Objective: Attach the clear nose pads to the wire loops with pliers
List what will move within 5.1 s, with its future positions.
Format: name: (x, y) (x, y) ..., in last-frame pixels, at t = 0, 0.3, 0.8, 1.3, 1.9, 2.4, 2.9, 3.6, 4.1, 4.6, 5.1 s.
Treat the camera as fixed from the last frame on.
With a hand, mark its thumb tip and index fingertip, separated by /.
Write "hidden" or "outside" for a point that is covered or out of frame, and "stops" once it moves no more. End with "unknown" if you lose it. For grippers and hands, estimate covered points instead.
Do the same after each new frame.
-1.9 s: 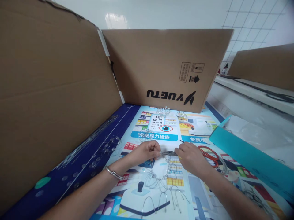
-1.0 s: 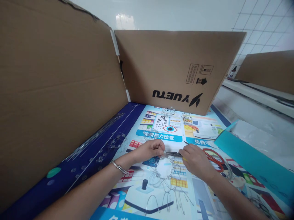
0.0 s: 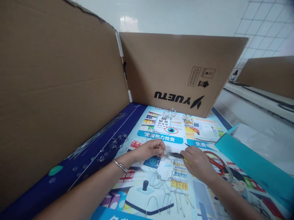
yellow-handled pliers: (180, 156) (179, 158) (177, 160) (176, 161) (175, 162) (176, 162) (179, 160) (175, 164) stops
wire loop ring with clear beads: (165, 182) (165, 182) (165, 184) (165, 184) (164, 184) (164, 185) (164, 187) (162, 188) stops
left hand: (165, 152)/(165, 151) (164, 152)/(165, 151) (165, 154)/(165, 153) (161, 154)/(164, 157) (161, 158)/(164, 159) (161, 158)/(164, 159) (160, 156)/(163, 158) (160, 159)/(164, 161) (160, 160)/(164, 162) stops
right hand: (187, 158)/(182, 155) (186, 160)/(181, 158) (185, 162)/(180, 162) (184, 163)/(181, 163) (184, 163)/(180, 164) (184, 165)/(181, 166) (183, 163)/(180, 163) (182, 166)/(180, 167) (181, 168)/(179, 167) stops

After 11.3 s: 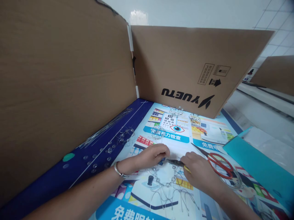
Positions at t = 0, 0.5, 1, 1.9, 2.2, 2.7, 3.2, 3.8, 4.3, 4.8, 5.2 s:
yellow-handled pliers: (180, 163) (181, 162) (182, 159) (182, 159) (180, 161) (178, 163) (178, 163) (176, 163) (173, 160) stops
left hand: (162, 154)/(168, 159) (165, 154)/(168, 156) (167, 160)/(169, 162) (157, 154)/(159, 158) (158, 158)/(162, 161) stops
right hand: (187, 167)/(185, 167) (188, 166)/(185, 166) (187, 163)/(184, 162) (187, 163)/(183, 160) (186, 164)/(180, 160) (185, 167)/(180, 165) (185, 167)/(180, 163) (186, 165)/(180, 163) (182, 160)/(176, 158) (182, 161)/(176, 159) (183, 161)/(178, 161)

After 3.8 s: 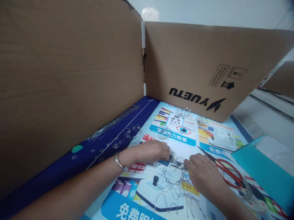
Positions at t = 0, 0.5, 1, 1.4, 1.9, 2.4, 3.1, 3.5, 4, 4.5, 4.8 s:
right hand: (192, 169)/(186, 166) (189, 164)/(183, 160) (189, 165)/(183, 162) (190, 165)/(184, 164) (189, 163)/(185, 163) (189, 164)/(185, 164) (188, 164)/(186, 166) (189, 164)/(185, 164) (188, 163)/(184, 162) (188, 163)/(185, 164) (188, 162)/(186, 165)

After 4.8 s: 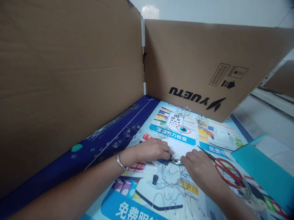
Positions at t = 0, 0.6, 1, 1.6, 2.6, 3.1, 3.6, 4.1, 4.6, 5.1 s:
yellow-handled pliers: (180, 162) (181, 162) (181, 162) (181, 162) (180, 163) (180, 163) (181, 163) (180, 163) (184, 162) (188, 168)
left hand: (167, 157)/(165, 159) (166, 156)/(166, 160) (165, 155)/(165, 159) (166, 155)/(170, 158) (167, 164)/(165, 162) (165, 156)/(164, 162) (167, 155)/(173, 158) (167, 155)/(173, 161) (171, 153)/(176, 155) (172, 155)/(174, 158)
right hand: (188, 162)/(185, 164) (189, 163)/(185, 163) (189, 163)/(184, 163) (188, 163)/(184, 163) (188, 164)/(184, 164) (188, 164)/(185, 165) (187, 163)/(185, 165) (188, 164)/(185, 164) (191, 165)/(186, 161) (192, 172)/(188, 168)

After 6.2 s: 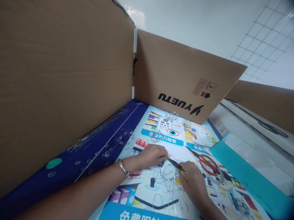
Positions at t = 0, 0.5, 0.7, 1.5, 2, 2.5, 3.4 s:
yellow-handled pliers: (179, 166) (179, 167) (179, 167) (178, 167) (180, 170) (178, 171) (178, 172)
right hand: (182, 170)/(179, 166) (181, 170)/(179, 166) (181, 171)/(179, 167) (181, 170)/(178, 166) (181, 173)/(181, 172) (178, 175)/(179, 174) (177, 175)/(178, 177)

